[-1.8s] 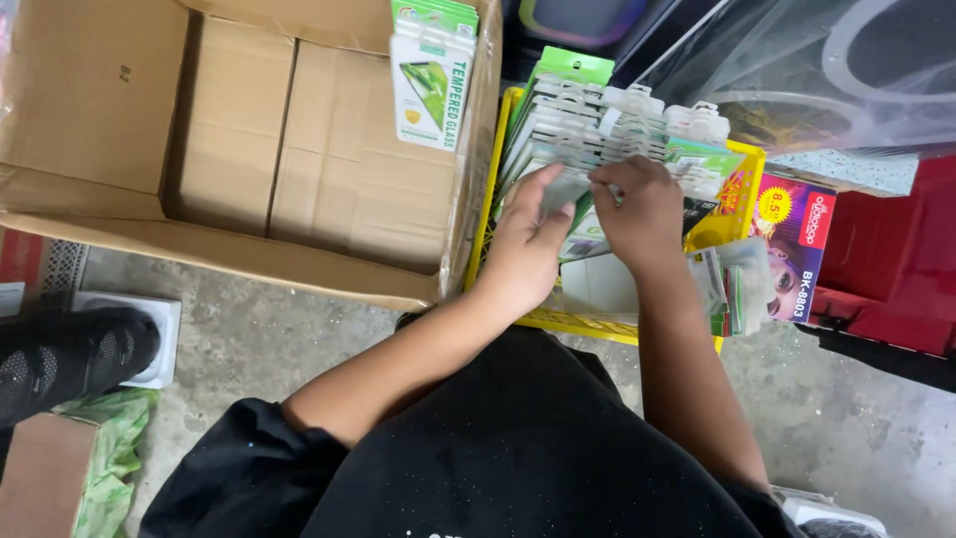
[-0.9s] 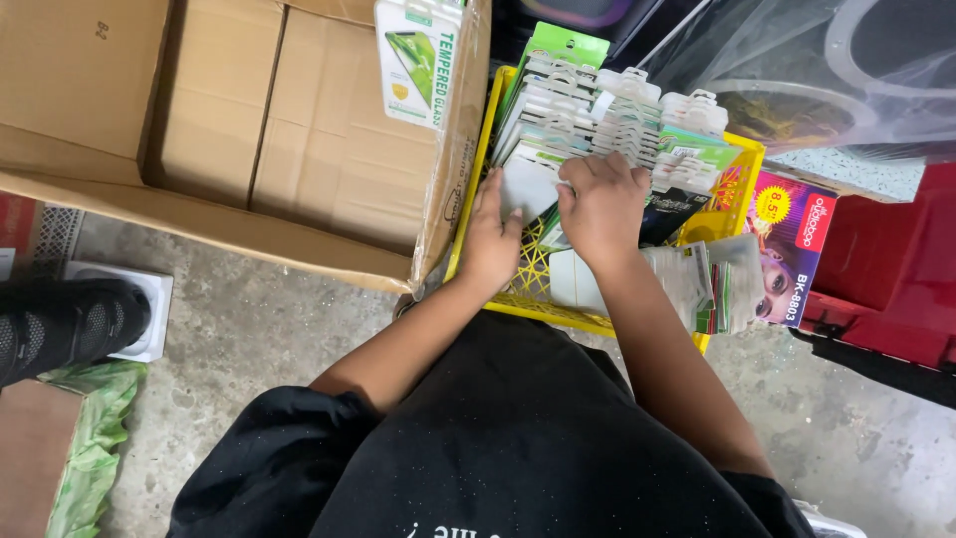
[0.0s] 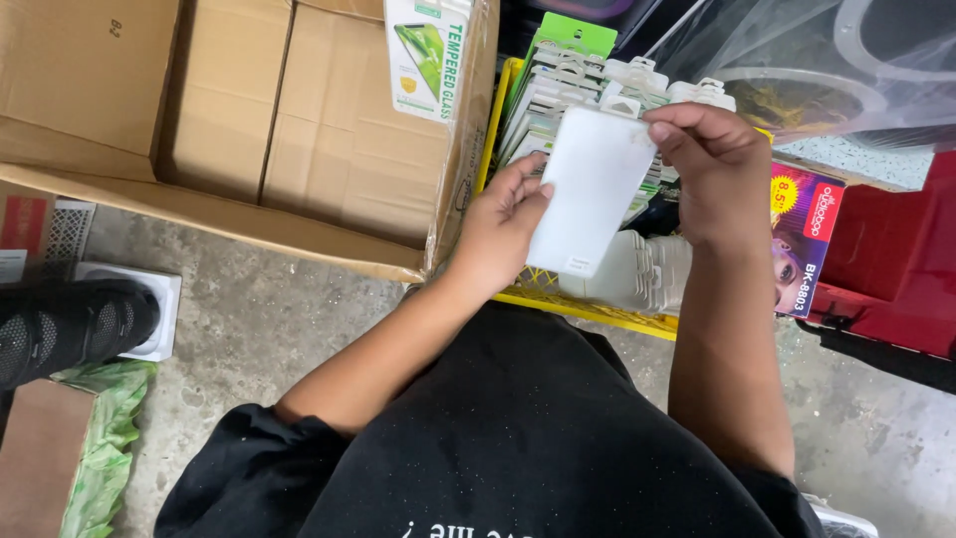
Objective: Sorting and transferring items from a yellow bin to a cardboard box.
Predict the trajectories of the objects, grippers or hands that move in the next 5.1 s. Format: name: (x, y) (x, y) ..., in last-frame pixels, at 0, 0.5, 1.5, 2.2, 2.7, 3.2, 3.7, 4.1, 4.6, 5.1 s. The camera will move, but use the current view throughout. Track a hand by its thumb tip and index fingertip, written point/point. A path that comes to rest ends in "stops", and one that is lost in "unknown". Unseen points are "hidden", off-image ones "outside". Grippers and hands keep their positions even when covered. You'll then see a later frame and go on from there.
plain white screen protector pack: (589, 191) (578, 178) (639, 166) (640, 173) (596, 125) (477, 65) (396, 67) (394, 62) (404, 77) (408, 83)
left hand: (548, 192)/(543, 157) (538, 173)/(555, 165) (606, 221)/(612, 176) (569, 207)/(572, 194) (536, 195)/(535, 173) (429, 174)/(418, 142) (310, 74)/(295, 29) (321, 63)/(318, 54) (339, 82)/(329, 79) (340, 80)/(329, 78)
right hand: (654, 129)/(653, 115) (669, 130)/(673, 110) (652, 180)/(641, 142) (681, 172)/(646, 139) (661, 150)/(666, 116) (470, 82)/(470, 35) (367, 62)/(357, 19) (375, 30)/(379, 0) (384, 57)/(384, 44) (406, 54)/(397, 40)

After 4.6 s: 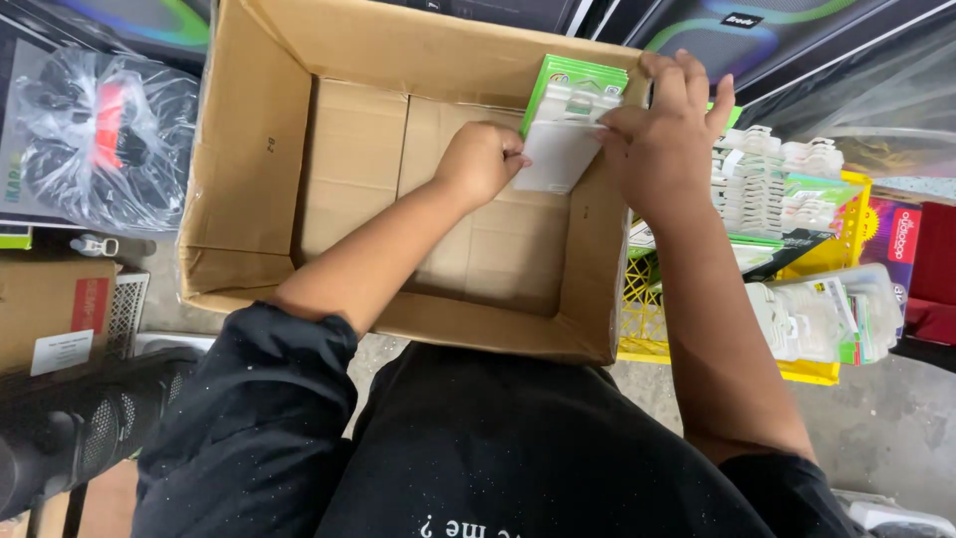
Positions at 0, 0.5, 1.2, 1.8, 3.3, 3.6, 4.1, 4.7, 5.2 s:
plain white screen protector pack: (563, 149) (561, 154) (564, 152) (607, 131) stops
white and green 9H tempered glass pack: (642, 236) (642, 236) (642, 236) (642, 236) (639, 211) (639, 218) (699, 205) (713, 208) (700, 189)
left hand: (528, 163)/(517, 159) (527, 160)/(516, 159) (538, 161)/(509, 163) (703, 205)/(708, 197) (678, 242)/(635, 199) (692, 241)/(639, 202) (752, 203)/(704, 149) (754, 218)/(762, 211) (728, 199)/(737, 191)
right hand: (600, 144)/(606, 133) (618, 139)/(611, 128) (675, 127)/(676, 107) (736, 187)/(738, 175) (725, 217)/(733, 206) (718, 219)/(731, 210) (840, 156)/(850, 147) (873, 138)/(882, 131) (884, 169)/(891, 152)

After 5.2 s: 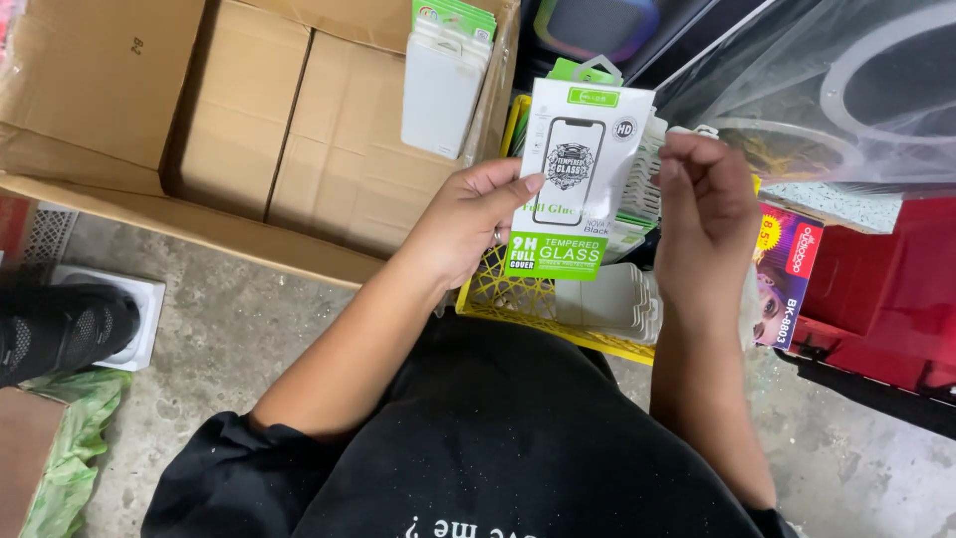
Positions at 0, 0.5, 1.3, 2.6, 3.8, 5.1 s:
white and green 9H tempered glass pack: (575, 179) (566, 163) (560, 141) (557, 175) (448, 95) (444, 116)
left hand: (536, 183)/(553, 177) (524, 166)/(542, 162) (535, 193)/(542, 154) (502, 164)/(520, 157) (351, 86)/(356, 69) (400, 106)/(396, 100)
right hand: (666, 166)/(671, 148) (627, 194)/(615, 175) (508, 256)/(578, 146) (595, 225)/(593, 205) (449, 126)/(445, 111) (453, 103)/(454, 97)

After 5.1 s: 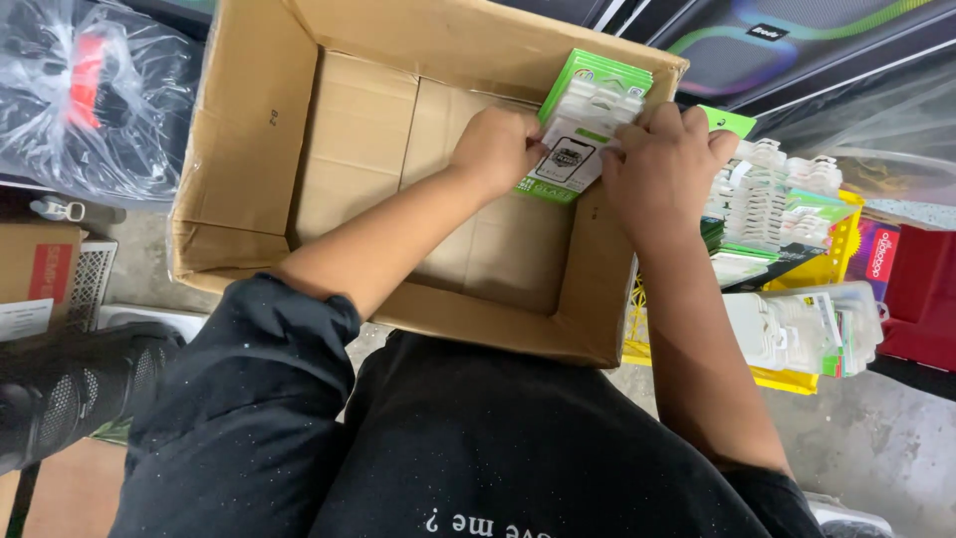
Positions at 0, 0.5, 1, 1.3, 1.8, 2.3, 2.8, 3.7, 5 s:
white and green 9H tempered glass pack: (568, 155) (565, 157) (577, 160) (584, 155) (596, 148) stops
black holographic screen protector pack: hidden hidden hidden (667, 234) (667, 234) (667, 234) (673, 237) (759, 243) (760, 210)
left hand: (545, 152)/(539, 145) (548, 151)/(533, 148) (564, 140)/(550, 135) (657, 153)/(637, 156) (801, 262)/(760, 203) (705, 246)/(657, 211) (695, 245)/(653, 212) (764, 246)/(738, 198) (788, 232)/(781, 214)
right hand: (618, 154)/(620, 148) (614, 148)/(622, 149) (651, 153)/(655, 135) (763, 167)/(761, 149) (755, 223)/(758, 213) (733, 233)/(745, 221) (732, 242)/(754, 231) (882, 206)/(881, 194) (827, 269)/(851, 219)

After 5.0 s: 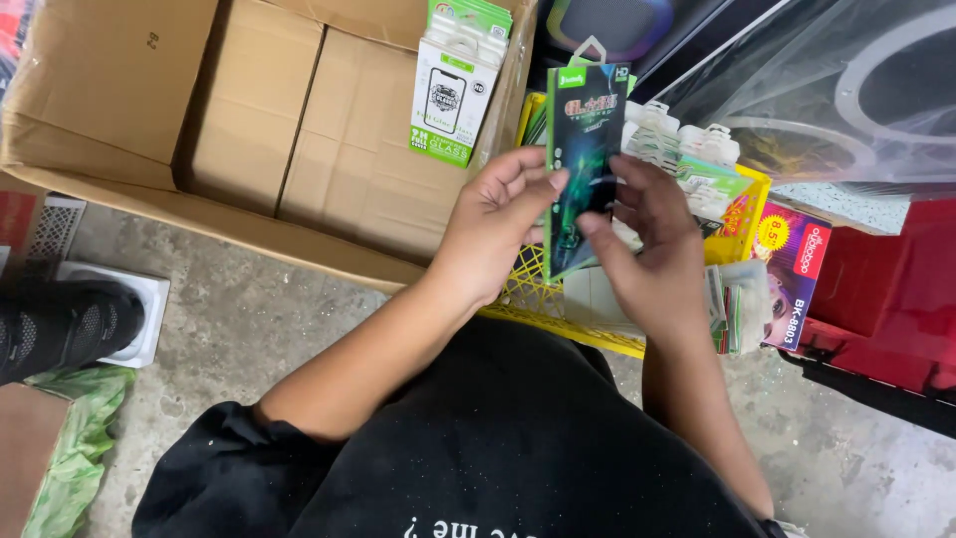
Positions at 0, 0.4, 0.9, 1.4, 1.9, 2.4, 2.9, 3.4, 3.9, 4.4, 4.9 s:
black holographic screen protector pack: (586, 167) (617, 185) (606, 211) (558, 194) (503, 140) (472, 82) (456, 79) (442, 114) (436, 129) stops
left hand: (557, 177)/(563, 162) (567, 195)/(568, 173) (552, 187)/(570, 189) (504, 169)/(522, 172) (451, 150)/(459, 149) (388, 118)/(361, 71) (352, 87)/(359, 77) (363, 104)/(368, 94) (374, 123)/(374, 117) (372, 129)/(371, 127) (366, 123)/(368, 124)
right hand: (595, 215)/(619, 164) (601, 236)/(600, 182) (676, 262)/(569, 204) (643, 229)/(589, 193) (429, 219)/(461, 164) (467, 122)/(469, 109) (430, 98)/(435, 88) (432, 95)/(442, 78) (424, 119)/(433, 103) (438, 124)/(454, 106) (433, 115)/(454, 85)

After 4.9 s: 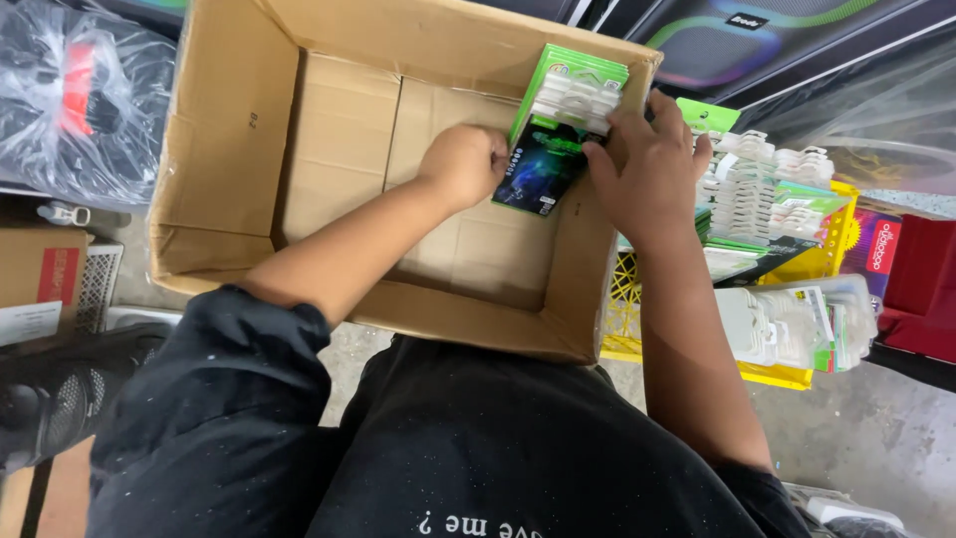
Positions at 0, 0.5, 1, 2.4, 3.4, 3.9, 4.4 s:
black holographic screen protector pack: (544, 164) (549, 154) (555, 144) stops
teal tempered glass pack: hidden (670, 221) (670, 221) (757, 229) (814, 224) (811, 204) (865, 224)
left hand: (501, 162)/(502, 163) (627, 163)/(611, 163) (728, 249)/(705, 201) (723, 250)/(681, 202) (737, 214)/(747, 195) (734, 204)/(736, 182) (744, 218)/(747, 192)
right hand: (589, 156)/(613, 126) (724, 160)/(725, 147) (726, 205)/(730, 195) (786, 202)/(798, 197) (910, 190)/(906, 168) (776, 258)/(807, 211) (823, 280)/(801, 197)

